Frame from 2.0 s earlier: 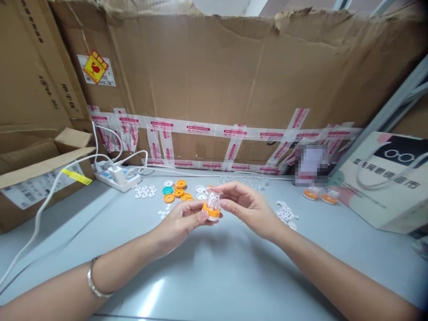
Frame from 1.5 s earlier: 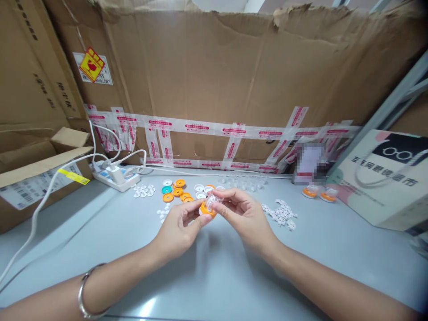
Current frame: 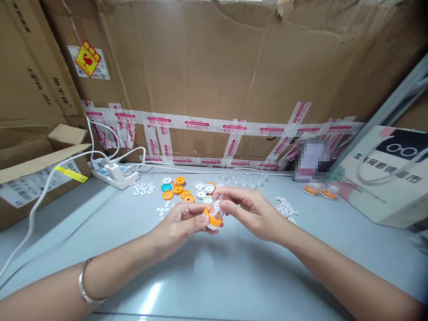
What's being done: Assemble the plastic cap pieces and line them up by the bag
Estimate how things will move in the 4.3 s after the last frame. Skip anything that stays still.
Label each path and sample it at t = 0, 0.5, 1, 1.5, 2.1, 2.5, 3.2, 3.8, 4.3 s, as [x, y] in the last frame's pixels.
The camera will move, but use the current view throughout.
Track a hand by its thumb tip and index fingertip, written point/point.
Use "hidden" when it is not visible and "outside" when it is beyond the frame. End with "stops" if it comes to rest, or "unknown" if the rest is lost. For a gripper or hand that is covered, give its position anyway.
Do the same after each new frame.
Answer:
orange and white cap assembly with clear top: [214, 216] [213, 210] [212, 223] [212, 223] [211, 224] [212, 226] [213, 226] [213, 228] [212, 224]
left hand: [213, 220]/[223, 218] [215, 219]/[219, 213] [217, 235]/[214, 224] [218, 233]/[215, 228] [215, 235]/[214, 225] [216, 234]/[213, 227] [217, 235]/[215, 231] stops
right hand: [220, 202]/[214, 210] [222, 209]/[211, 196] [216, 227]/[211, 223] [214, 223]/[209, 222] [220, 222]/[204, 223] [221, 223]/[209, 230] [227, 224]/[210, 232] [229, 226]/[213, 234] [209, 231]/[216, 225]

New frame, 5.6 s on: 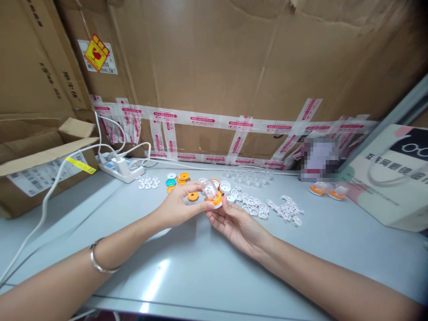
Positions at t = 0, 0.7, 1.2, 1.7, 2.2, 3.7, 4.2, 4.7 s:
orange and white cap assembly with clear top: [213, 195] [212, 195] [212, 198] [211, 199] [212, 201] [353, 201] [348, 197] [344, 194]
left hand: [214, 204]/[218, 194] [215, 203]/[215, 197] [215, 207]/[216, 193] [212, 206]/[215, 193] [213, 207]/[216, 196] [185, 170]/[188, 163] [139, 181]/[141, 181] [142, 180]/[142, 182]
right hand: [221, 197]/[212, 200] [221, 196]/[215, 193] [221, 199]/[217, 196] [220, 199]/[217, 197] [222, 199]/[218, 199] [342, 194]/[342, 198] unknown

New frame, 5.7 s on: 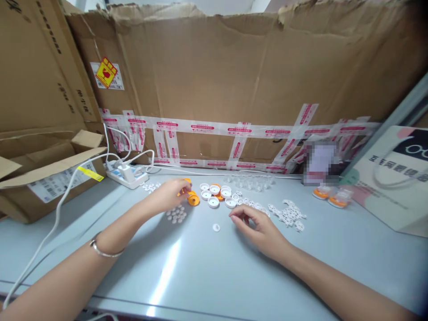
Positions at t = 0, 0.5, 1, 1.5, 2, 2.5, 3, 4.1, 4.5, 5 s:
orange plastic disc: [193, 201] [211, 208] [218, 228] stops
small white ring gear: hidden hidden hidden hidden hidden [153, 201] [215, 221] hidden hidden [217, 224]
left hand: [194, 197]/[195, 196] [211, 213]/[213, 204] [220, 234]/[221, 227] [159, 203]/[160, 203] [151, 208]/[150, 209] [156, 203]/[153, 206] [217, 220]/[216, 222] [217, 223]/[218, 225] [218, 223]/[220, 225] [212, 226]/[215, 219]
right hand: [233, 217]/[231, 221] [234, 215]/[232, 220] [228, 227]/[225, 225] [227, 231]/[223, 226] [225, 227]/[222, 227] [226, 227]/[223, 226] [219, 235]/[218, 224] [217, 232]/[216, 224] [217, 230]/[215, 222] [220, 233]/[217, 215]

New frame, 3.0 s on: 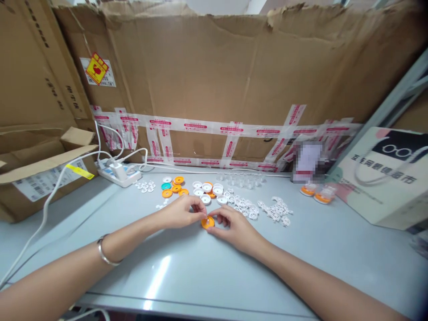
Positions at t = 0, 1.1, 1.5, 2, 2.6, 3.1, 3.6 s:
left hand: [206, 215]/[206, 218] [206, 218]/[208, 221] [208, 219]/[210, 221] [202, 221]/[205, 215] [203, 230]/[208, 227] [202, 229]/[208, 228] [202, 233]/[209, 232]
right hand: [209, 230]/[208, 220] [207, 227]/[206, 220] [207, 225]/[206, 218] [209, 228]/[207, 211] [210, 231]/[208, 225] [209, 231]/[205, 228] [209, 234]/[205, 233]

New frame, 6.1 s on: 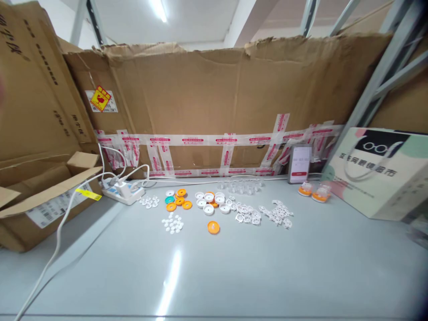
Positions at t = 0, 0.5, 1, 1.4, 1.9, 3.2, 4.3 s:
tiny white gear: hidden hidden hidden hidden [164, 220] [209, 222] [207, 222]

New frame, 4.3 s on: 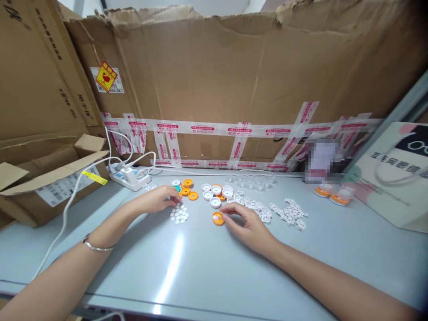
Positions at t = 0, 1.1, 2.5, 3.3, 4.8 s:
right hand: [225, 216]/[220, 213] [229, 214]/[223, 212] [227, 216]/[222, 215] [227, 220]/[223, 221] [230, 215]/[221, 212]

